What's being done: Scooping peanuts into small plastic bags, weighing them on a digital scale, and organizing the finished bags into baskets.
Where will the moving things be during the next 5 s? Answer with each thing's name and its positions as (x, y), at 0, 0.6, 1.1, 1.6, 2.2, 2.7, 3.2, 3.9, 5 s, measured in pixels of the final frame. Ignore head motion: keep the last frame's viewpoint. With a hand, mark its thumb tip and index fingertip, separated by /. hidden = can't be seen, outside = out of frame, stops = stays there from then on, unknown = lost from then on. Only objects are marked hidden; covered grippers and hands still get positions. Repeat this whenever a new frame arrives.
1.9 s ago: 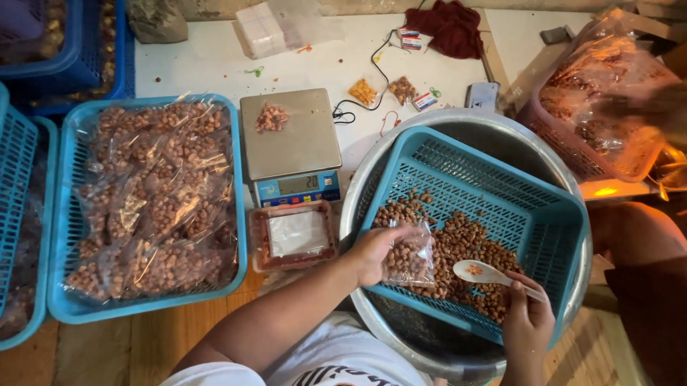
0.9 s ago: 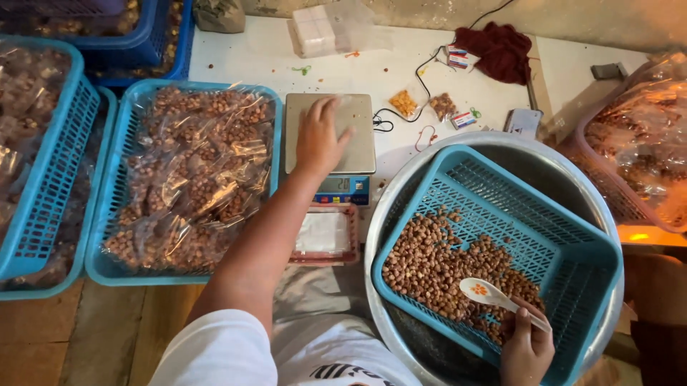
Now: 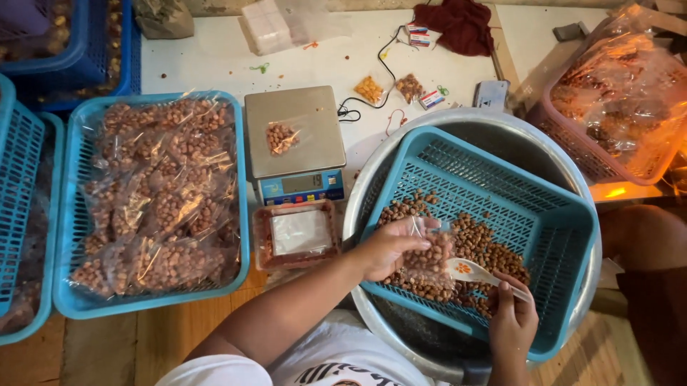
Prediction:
white plastic spoon with orange flower: (483, 277) (482, 275) (481, 275) (479, 275) (480, 277) (480, 271) (479, 264) (442, 243) (501, 263)
small clear bag of peanuts: (284, 136) (284, 136) (284, 136) (284, 136) (259, 139) (235, 142) (178, 130) hidden hidden
small clear bag of peanuts: (427, 252) (424, 248) (426, 249) (419, 257) (287, 116) (274, 112) stops
left hand: (424, 245)/(437, 227) (423, 234)/(430, 225) (423, 235)/(434, 221) (418, 219)/(436, 226) (297, 113)/(297, 107) (235, 129)/(241, 131) (221, 150)/(191, 121) (306, 217)/(310, 217) (298, 152)/(303, 137)

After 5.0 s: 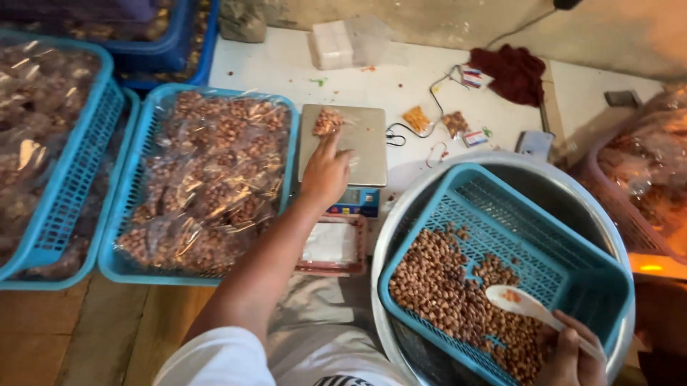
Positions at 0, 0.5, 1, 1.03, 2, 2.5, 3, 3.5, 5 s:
white plastic spoon with orange flower: (532, 310) (512, 297) (497, 288) (496, 287) (475, 276) (518, 269) (540, 295) (490, 303) (512, 309)
small clear bag of peanuts: (330, 122) (258, 116) (224, 121) (236, 119) hidden hidden hidden hidden hidden
small clear bag of peanuts: hidden (323, 147) (323, 147) (323, 147) (323, 147) (323, 147) (323, 147) (337, 158) hidden
small clear bag of peanuts: hidden hidden hidden hidden (384, 235) (463, 279) (406, 192) (334, 124) (329, 116)
left hand: (346, 164)/(353, 151) (266, 109)/(250, 90) (263, 142)/(239, 117) (273, 146)/(255, 120) (391, 235)/(393, 237) (464, 299)/(468, 280) (409, 195)/(412, 189) (348, 165)/(336, 151) (366, 143)/(345, 115)

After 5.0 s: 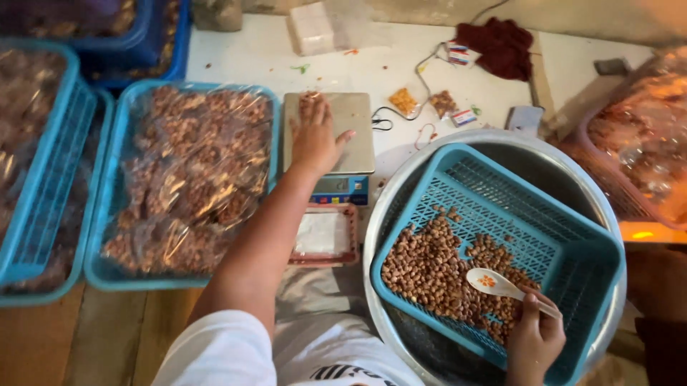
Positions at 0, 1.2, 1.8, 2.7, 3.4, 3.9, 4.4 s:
white plastic spoon with orange flower: (507, 288) (502, 298) (507, 284) (530, 263) (538, 287) (524, 281) (511, 276)
small clear bag of peanuts: hidden (322, 135) (365, 183) (447, 273) (308, 112) (236, 116) (160, 122)
small clear bag of peanuts: (312, 103) (439, 267) (333, 125) (317, 111) hidden hidden hidden
left hand: (353, 129)/(329, 102) (433, 253)/(448, 243) (341, 115)/(344, 113) (438, 298)/(466, 263) (341, 154)/(344, 146) (236, 104)/(223, 91) (187, 126)/(157, 118)
right hand: (531, 296)/(527, 292) (527, 304)/(517, 299) (527, 292)/(525, 288) (562, 268)/(547, 264) (571, 288)/(563, 285) unknown

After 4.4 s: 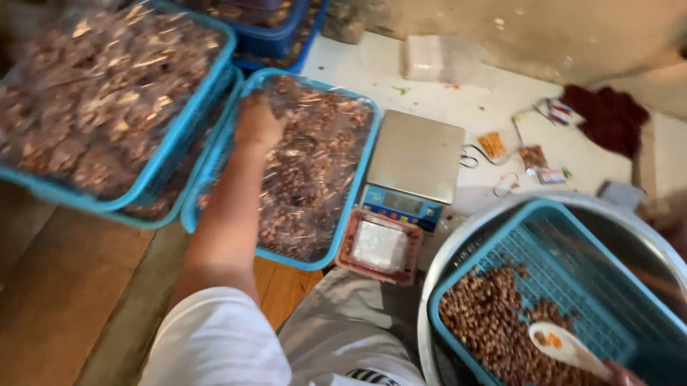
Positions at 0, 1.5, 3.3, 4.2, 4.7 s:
white plastic spoon with orange flower: (571, 351) (600, 314) hidden hidden (608, 315)
small clear bag of peanuts: hidden (493, 293) (393, 145) stops
small clear bag of peanuts: hidden hidden hidden (391, 241) (503, 295)
left hand: (289, 114)/(266, 101) (499, 307)/(497, 293) (297, 111)/(262, 100) (393, 240)/(394, 240) (501, 315)/(503, 300)
right hand: (610, 352)/(610, 352) (634, 324)/(615, 312) unknown

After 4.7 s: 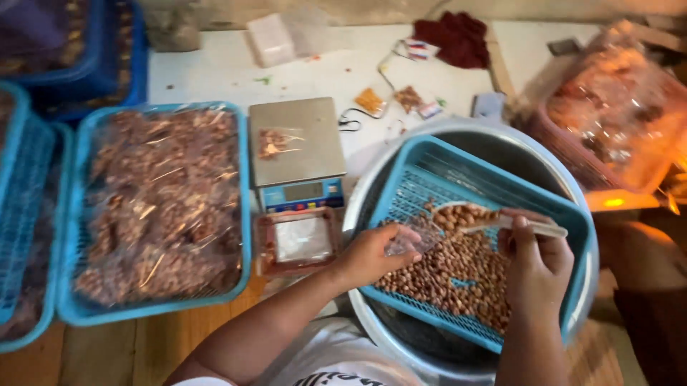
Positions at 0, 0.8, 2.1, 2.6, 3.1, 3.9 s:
white plastic spoon with orange flower: (492, 219) (457, 263) (507, 233) (526, 268) (483, 269) (495, 278)
small clear bag of peanuts: (276, 143) (276, 143) (425, 256) (315, 117) (280, 121) (280, 121)
small clear bag of peanuts: (413, 238) (290, 162) (273, 147) (273, 147) (298, 167) (412, 242)
left hand: (418, 257)/(417, 242) (301, 174)/(300, 159) (430, 283)/(439, 233) (324, 113)/(328, 118) (311, 160)/(306, 159) (412, 224)/(425, 214)
right hand: (521, 217)/(506, 218) (471, 262)/(466, 261) (538, 234)/(523, 231) (552, 266)/(544, 261) (508, 267)/(496, 264) (521, 278)/(508, 275)

